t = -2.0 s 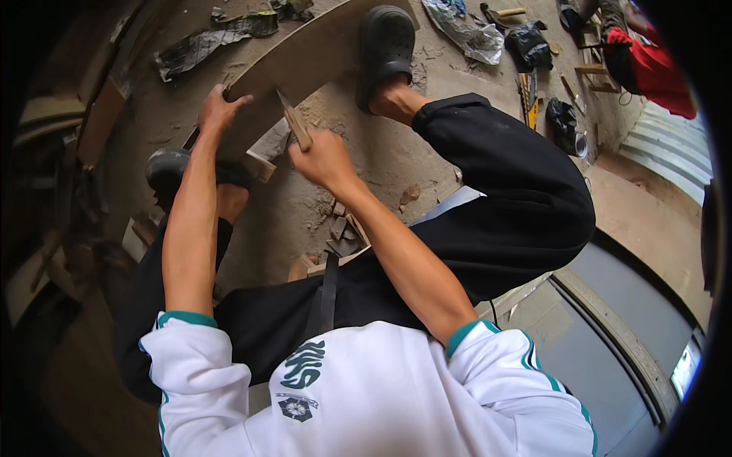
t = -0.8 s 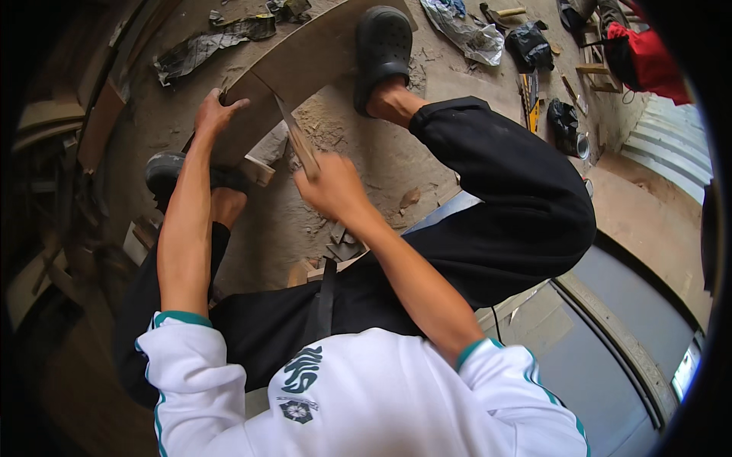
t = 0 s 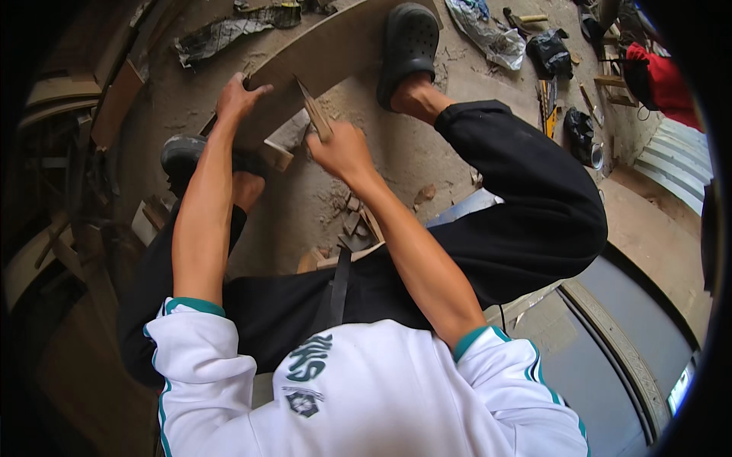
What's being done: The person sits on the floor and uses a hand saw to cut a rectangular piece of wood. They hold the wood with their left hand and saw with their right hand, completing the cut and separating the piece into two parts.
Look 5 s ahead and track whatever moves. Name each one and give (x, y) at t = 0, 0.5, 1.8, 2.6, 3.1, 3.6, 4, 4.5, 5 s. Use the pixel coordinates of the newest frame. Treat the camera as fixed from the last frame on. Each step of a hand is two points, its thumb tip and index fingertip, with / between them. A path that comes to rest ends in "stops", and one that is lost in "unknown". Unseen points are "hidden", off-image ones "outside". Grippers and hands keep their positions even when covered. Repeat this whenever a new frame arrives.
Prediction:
hand saw with wooden handle: (313, 111) (338, 160) (353, 146) (358, 149) (328, 117) (328, 121) (325, 119) (345, 148) (353, 146)
left hand: (270, 87)/(244, 78) (261, 91)/(235, 84) (278, 85)/(252, 74) (279, 86)/(252, 74) (284, 84)/(256, 68) (281, 87)/(257, 72) (282, 87)/(258, 72) (281, 81)/(262, 67) (285, 86)/(260, 68)
right hand: (314, 138)/(322, 138) (348, 192)/(357, 195) (366, 186)/(373, 188) (372, 188)/(375, 188) (343, 147)/(352, 151) (340, 152)/(347, 155) (334, 147)/(344, 151) (359, 184)/(369, 191) (362, 179)/(371, 188)

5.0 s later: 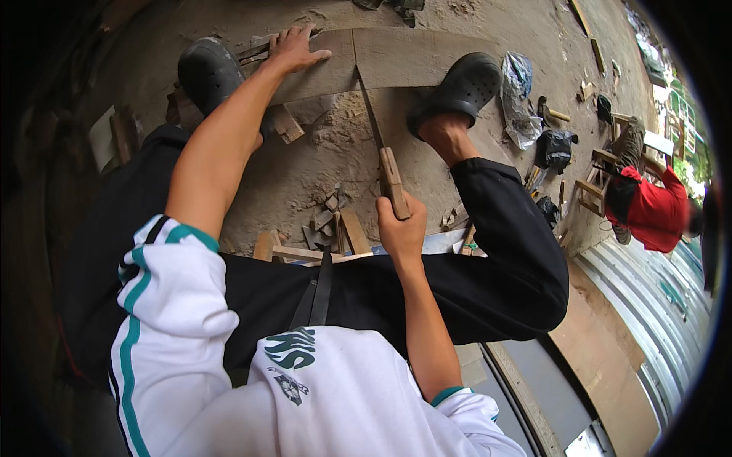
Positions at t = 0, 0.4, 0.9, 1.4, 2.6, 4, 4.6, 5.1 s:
hand saw with wooden handle: (385, 155) (385, 154) (375, 127) (381, 136) (373, 97) (377, 130) (381, 139) (376, 118)
left hand: (326, 56)/(312, 25) (324, 56)/(303, 29) (324, 56)/(301, 29) (332, 53)/(301, 32) (343, 61)/(314, 46) (334, 63)/(308, 42) (339, 60)/(314, 39) (340, 61)/(316, 41)
right hand: (380, 190)/(381, 201) (380, 188)/(382, 197) (371, 160)/(375, 167) (371, 168)/(375, 177) (370, 123)/(371, 135) (363, 109)/(362, 125) (390, 157)/(379, 181) (382, 142)/(371, 165)

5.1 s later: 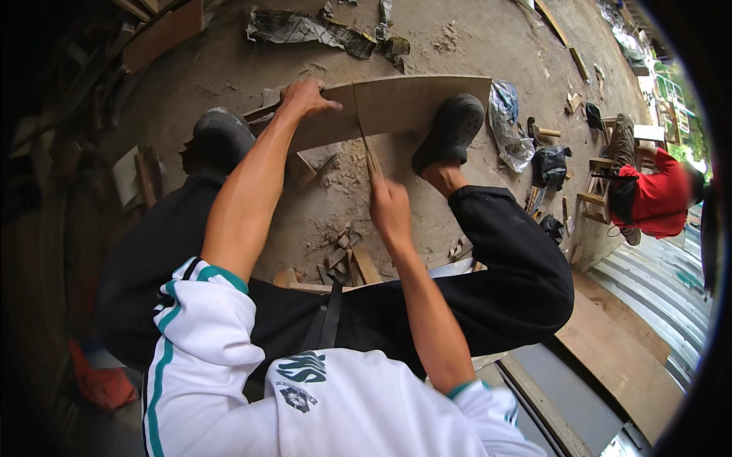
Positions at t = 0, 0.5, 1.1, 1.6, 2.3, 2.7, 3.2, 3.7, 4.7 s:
hand saw with wooden handle: (371, 158) (368, 150) (371, 180) (379, 199) (368, 165) (364, 148) (379, 196) (383, 200) (371, 145)
left hand: (336, 110)/(314, 93) (333, 107)/(313, 84) (326, 107)/(304, 91) (324, 105)/(304, 90) (321, 103)/(301, 87) (326, 105)/(307, 90) (324, 103)/(305, 89) (332, 109)/(311, 89) (340, 107)/(319, 84)
right hand: (377, 178)/(371, 200) (378, 165)/(373, 180) (379, 202)/(370, 217) (380, 212)/(371, 225) (373, 193)/(363, 206) (369, 169)/(362, 182) (387, 217)/(383, 236) (385, 213)/(377, 232) (380, 165)/(376, 186)

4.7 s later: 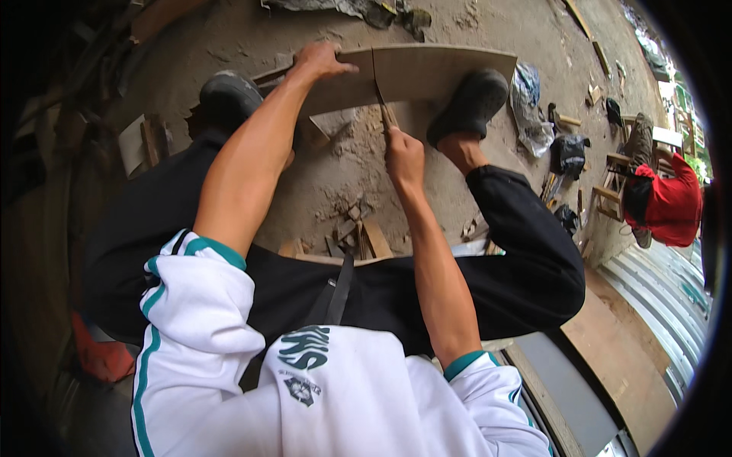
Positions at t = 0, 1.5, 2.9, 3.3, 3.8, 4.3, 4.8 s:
hand saw with wooden handle: (385, 114) (399, 169) (381, 115) (385, 113) (381, 110) (384, 138) (399, 185)
right hand: (394, 135)/(389, 157) (405, 187)/(398, 211) (388, 136)/(383, 158) (398, 139)/(391, 163) (391, 132)/(385, 156) (400, 171)/(394, 196) (404, 197)/(399, 220)

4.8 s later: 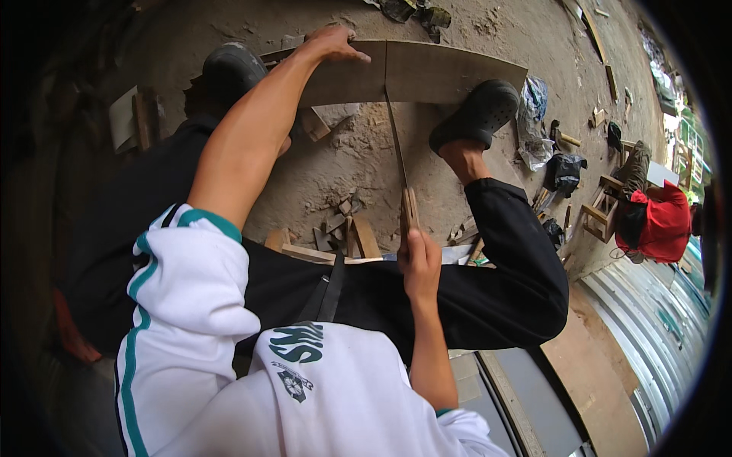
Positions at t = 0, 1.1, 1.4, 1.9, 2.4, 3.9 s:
hand saw with wooden handle: (407, 192) (394, 130) (402, 118) (398, 113) (404, 156) (398, 114)
right hand: (411, 205)/(402, 228) (400, 155)/(390, 176) (406, 150)/(396, 171) (405, 138)/(397, 161) (407, 189)/(400, 206) (404, 144)/(395, 162)

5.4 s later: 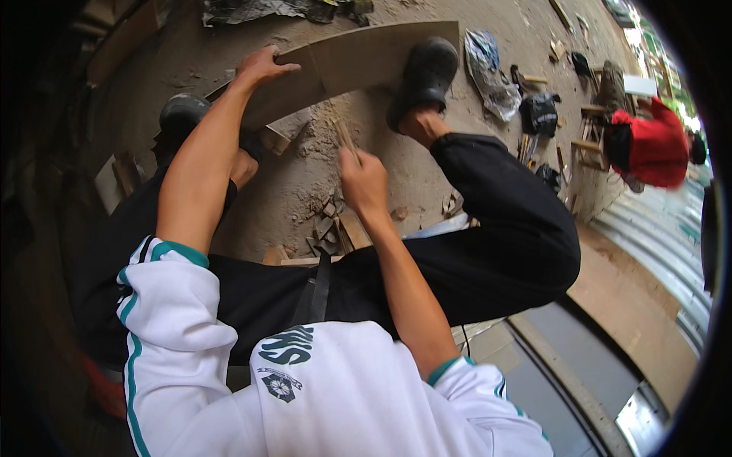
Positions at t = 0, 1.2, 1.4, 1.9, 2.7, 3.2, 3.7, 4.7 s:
hand saw with wooden handle: (342, 130) (346, 125) (347, 114) (340, 100) (340, 109) (340, 104) (346, 132) (357, 146)
left hand: (297, 68)/(276, 50) (299, 72)/(275, 54) (306, 73)/(283, 54) (315, 75)/(291, 55) (309, 73)/(286, 56) (308, 72)/(284, 54) (303, 70)/(280, 51) (299, 72)/(276, 54)
right hand: (338, 148)/(344, 169) (342, 150)/(351, 157) (349, 144)/(353, 149) (343, 120)/(348, 129) (342, 134)/(347, 140) (342, 131)/(346, 138) (347, 156)/(353, 159) (353, 175)/(358, 176)

